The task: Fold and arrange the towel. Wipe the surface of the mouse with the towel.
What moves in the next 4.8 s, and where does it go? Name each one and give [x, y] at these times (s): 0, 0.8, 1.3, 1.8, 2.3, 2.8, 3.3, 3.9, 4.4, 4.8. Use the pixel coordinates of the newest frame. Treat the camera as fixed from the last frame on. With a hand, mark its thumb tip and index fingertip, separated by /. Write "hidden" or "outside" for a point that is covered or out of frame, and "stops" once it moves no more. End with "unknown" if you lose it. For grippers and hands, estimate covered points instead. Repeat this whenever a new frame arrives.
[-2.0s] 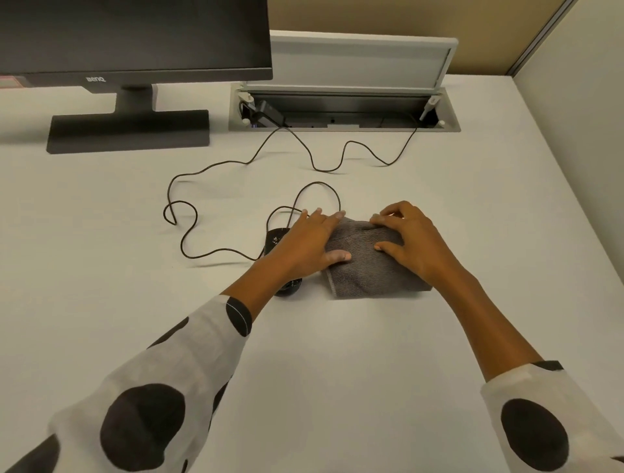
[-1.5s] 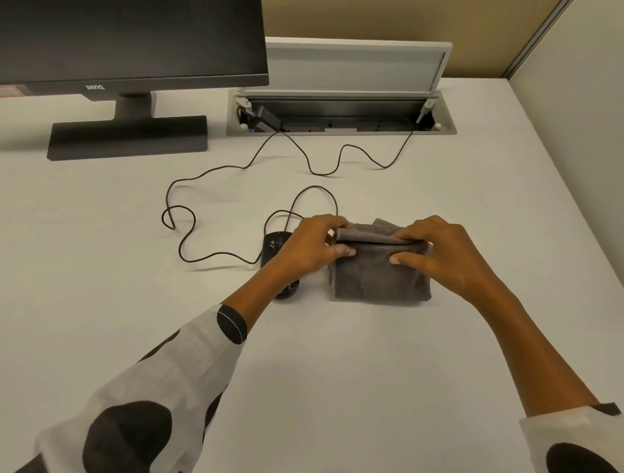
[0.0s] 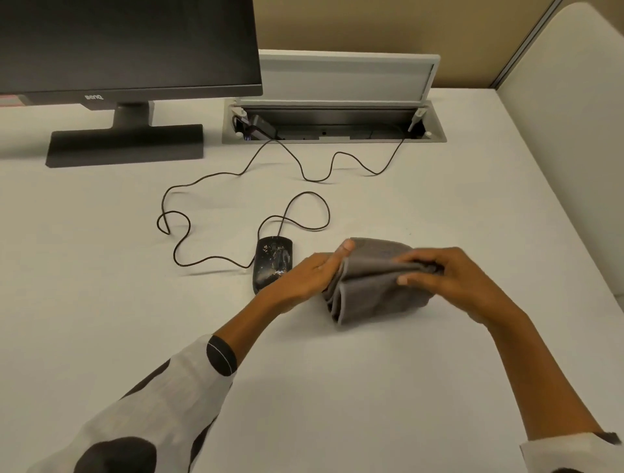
gray towel: [377, 281] [372, 277] [349, 195] [287, 228] [287, 239] [321, 242] [327, 247] [277, 237] [293, 274] [303, 231]
black wired mouse: [272, 263] [272, 263] [271, 268] [271, 277] [269, 277] [269, 269] stops
left hand: [350, 237]/[354, 281] [274, 298]/[257, 225] [282, 312]/[255, 231] [282, 305]/[259, 235] [284, 305]/[246, 223] [284, 306]/[248, 224] [284, 306]/[249, 224] [284, 304]/[251, 227] [283, 303]/[244, 223] [284, 306]/[247, 224]
right hand: [398, 275]/[392, 261] [361, 286]/[378, 262] [348, 206]/[364, 172] [295, 260]/[279, 230] [302, 276]/[281, 235] [304, 231]/[315, 221] [311, 243]/[323, 224] [298, 250]/[265, 218] [320, 283]/[278, 251] [309, 239]/[290, 207]

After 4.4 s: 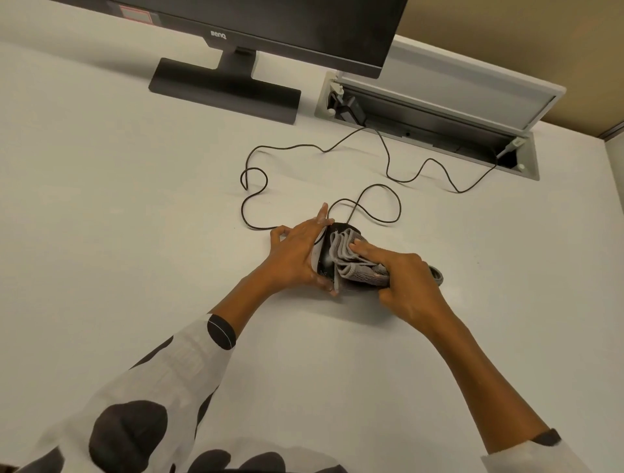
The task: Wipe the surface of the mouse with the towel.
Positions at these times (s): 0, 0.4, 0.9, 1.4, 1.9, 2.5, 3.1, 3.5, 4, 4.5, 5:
gray towel: [367, 267] [387, 228] [365, 249] [396, 258] [370, 257] [401, 244] [379, 277] [401, 254] [365, 252] [395, 290] [379, 257]
right hand: [387, 284]/[354, 240] [387, 238]/[377, 200] [369, 263]/[345, 227] [389, 254]/[375, 238] [365, 269]/[353, 250] [390, 241]/[382, 229] [369, 286]/[363, 278] [393, 242]/[387, 232] [364, 264]/[351, 249] [383, 277]/[374, 268] [367, 249]/[363, 242]

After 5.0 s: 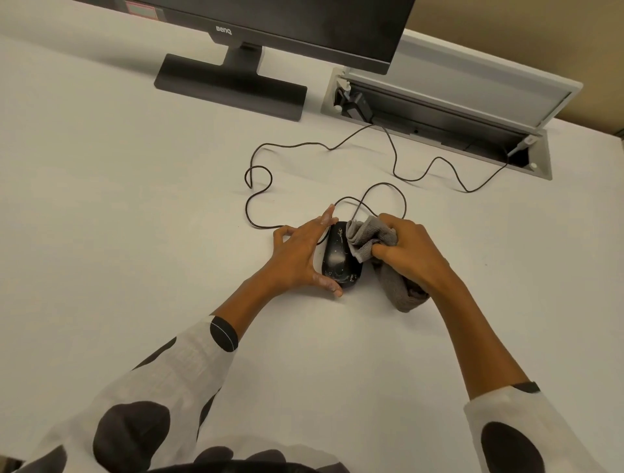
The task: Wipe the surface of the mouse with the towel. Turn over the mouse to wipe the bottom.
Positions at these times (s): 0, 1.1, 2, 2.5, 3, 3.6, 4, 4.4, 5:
gray towel: [384, 258] [366, 240] [372, 237] [373, 272] [409, 294] [410, 305] [431, 292] [408, 253] [376, 304]
black wired mouse: [341, 255] [340, 256] [344, 253] [341, 256] [355, 259] [370, 250] [370, 250] [364, 253] [362, 254]
left hand: [348, 294]/[332, 205] [349, 293]/[333, 204] [349, 293]/[334, 205] [347, 292]/[332, 206] [364, 294]/[333, 206] [368, 274]/[368, 264] [322, 256]/[362, 208] [326, 262]/[359, 224] [332, 265]/[358, 218]
right hand: [372, 250]/[368, 242] [372, 249]/[358, 228] [371, 248]/[359, 227] [372, 285]/[347, 244] [403, 277]/[393, 265] [398, 279]/[392, 271] [426, 261]/[418, 250] [396, 234]/[388, 223] [369, 311]/[361, 290]

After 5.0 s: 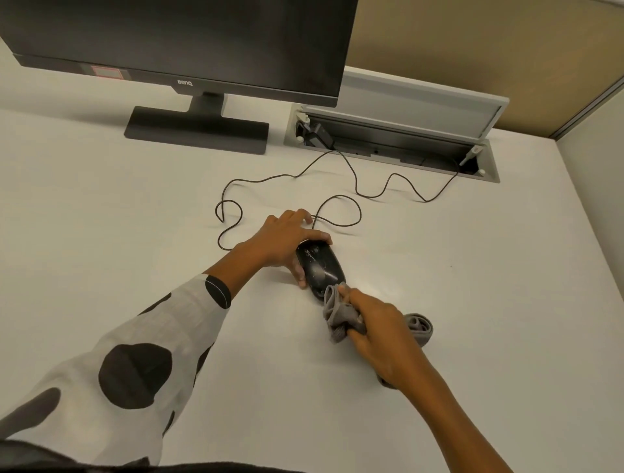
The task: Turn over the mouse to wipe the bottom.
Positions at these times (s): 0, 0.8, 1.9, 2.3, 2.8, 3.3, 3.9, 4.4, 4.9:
gray towel: [349, 316] [385, 284] [360, 263] [339, 288] [325, 301] [329, 292] [342, 313] [336, 290] [336, 292]
black wired mouse: [321, 269] [327, 259] [316, 263] [319, 257] [313, 260] [315, 257] [316, 257] [310, 257] [306, 255]
left hand: [307, 284]/[327, 237] [320, 280]/[320, 225] [314, 286]/[299, 232] [313, 282]/[299, 233] [305, 278]/[300, 232] [298, 275]/[299, 233] [282, 264]/[298, 232] stops
right hand: [343, 324]/[334, 305] [379, 266]/[374, 246] [359, 267]/[355, 248] [320, 300]/[325, 261] [305, 308]/[303, 272] [324, 293]/[308, 288] [287, 311]/[292, 272] [337, 291]/[330, 278] [312, 298]/[313, 275]

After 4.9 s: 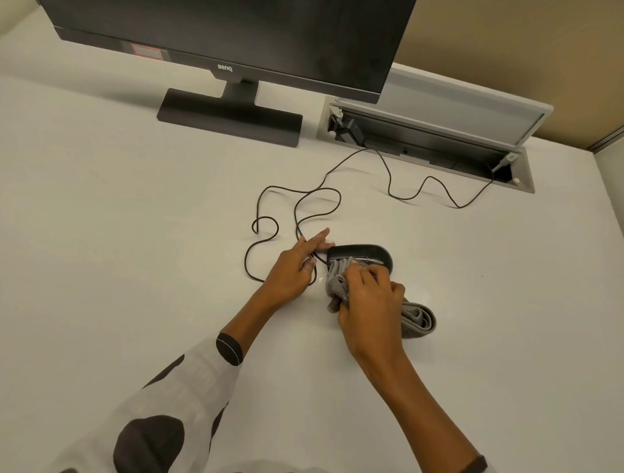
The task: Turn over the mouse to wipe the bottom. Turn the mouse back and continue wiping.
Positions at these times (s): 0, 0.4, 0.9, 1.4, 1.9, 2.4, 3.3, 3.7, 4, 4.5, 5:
gray towel: [369, 295] [373, 302] [357, 301] [358, 283] [378, 310] [396, 329] [441, 337] [436, 324] [385, 270] [311, 283] [311, 324]
black wired mouse: [359, 258] [360, 260] [360, 260] [357, 258] [376, 263] [376, 263] [362, 276] [333, 322] [323, 332] [310, 342] [306, 331]
left hand: [310, 259]/[326, 229] [308, 258]/[326, 228] [308, 259]/[325, 228] [308, 261]/[324, 227] [332, 263]/[339, 229] [375, 282]/[383, 277] [387, 311]/[378, 281] [351, 368]/[342, 330] [339, 350]/[289, 285] [335, 348]/[267, 287] [330, 346]/[264, 285]
right hand: [344, 299]/[345, 275] [320, 306]/[318, 273] [359, 299]/[349, 286] [353, 283]/[359, 264] [375, 278]/[372, 265] [386, 299]/[382, 291] [439, 310]/[433, 295] [436, 292]/[430, 275] [376, 244]/[374, 233] [314, 298]/[296, 269] [320, 343]/[296, 299]

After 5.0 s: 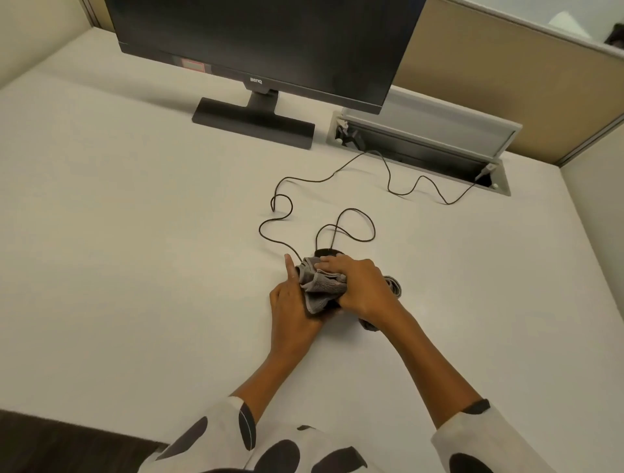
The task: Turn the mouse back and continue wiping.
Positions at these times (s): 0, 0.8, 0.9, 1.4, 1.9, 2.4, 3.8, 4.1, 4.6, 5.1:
gray towel: [328, 284] [334, 249] [332, 252] [333, 284] [356, 267] [327, 283] [403, 273] [363, 247] [355, 302] [348, 334]
left hand: [342, 304]/[287, 252] [339, 303]/[293, 252] [339, 303]/[292, 251] [337, 302]/[291, 252] [337, 301]/[288, 251] [331, 298]/[287, 249] [340, 308]/[314, 252] [334, 301]/[308, 249] [337, 302]/[303, 248] [329, 295]/[298, 247]
right hand: [335, 298]/[315, 263] [341, 256]/[330, 240] [339, 259]/[327, 238] [346, 296]/[320, 266] [365, 264]/[340, 248] [333, 294]/[310, 269] [394, 265]/[386, 252] [355, 242]/[355, 240] [350, 300]/[352, 282] [341, 322]/[335, 312]

